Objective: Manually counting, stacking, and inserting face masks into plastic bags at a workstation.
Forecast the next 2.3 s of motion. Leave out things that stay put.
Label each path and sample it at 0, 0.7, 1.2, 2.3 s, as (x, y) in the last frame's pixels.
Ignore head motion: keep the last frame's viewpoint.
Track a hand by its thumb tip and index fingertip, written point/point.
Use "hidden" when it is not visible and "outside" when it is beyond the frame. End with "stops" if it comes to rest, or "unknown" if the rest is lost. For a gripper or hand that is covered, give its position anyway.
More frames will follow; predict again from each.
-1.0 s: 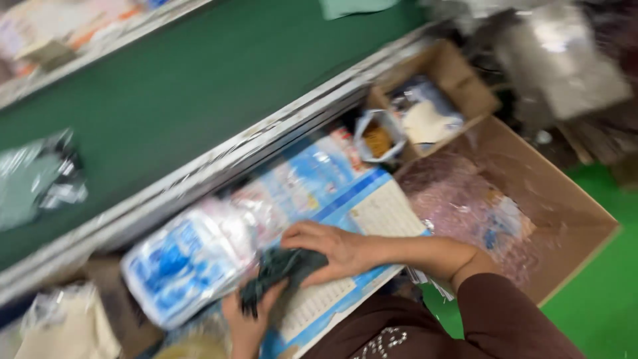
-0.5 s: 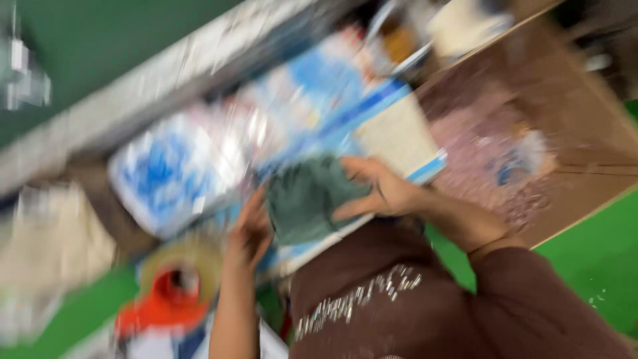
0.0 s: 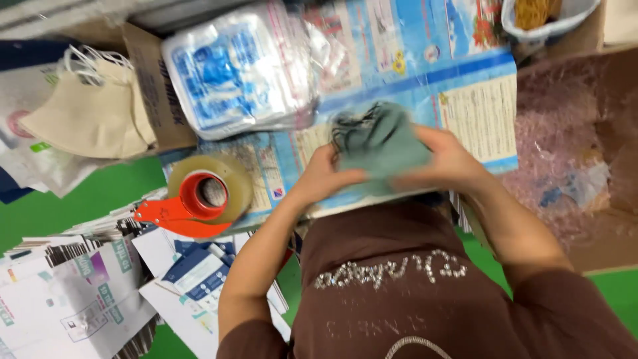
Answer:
stack of dark green face masks: (379, 150) (393, 177) (397, 60) (388, 135)
clear plastic bag: hidden hidden (266, 89) (264, 166)
left hand: (363, 176)/(365, 147) (373, 179)/(392, 153) (284, 105)/(276, 88) (306, 170)/(248, 116)
right hand: (398, 182)/(387, 139) (391, 170)/(384, 124) (372, 96)/(370, 73) (355, 163)/(354, 133)

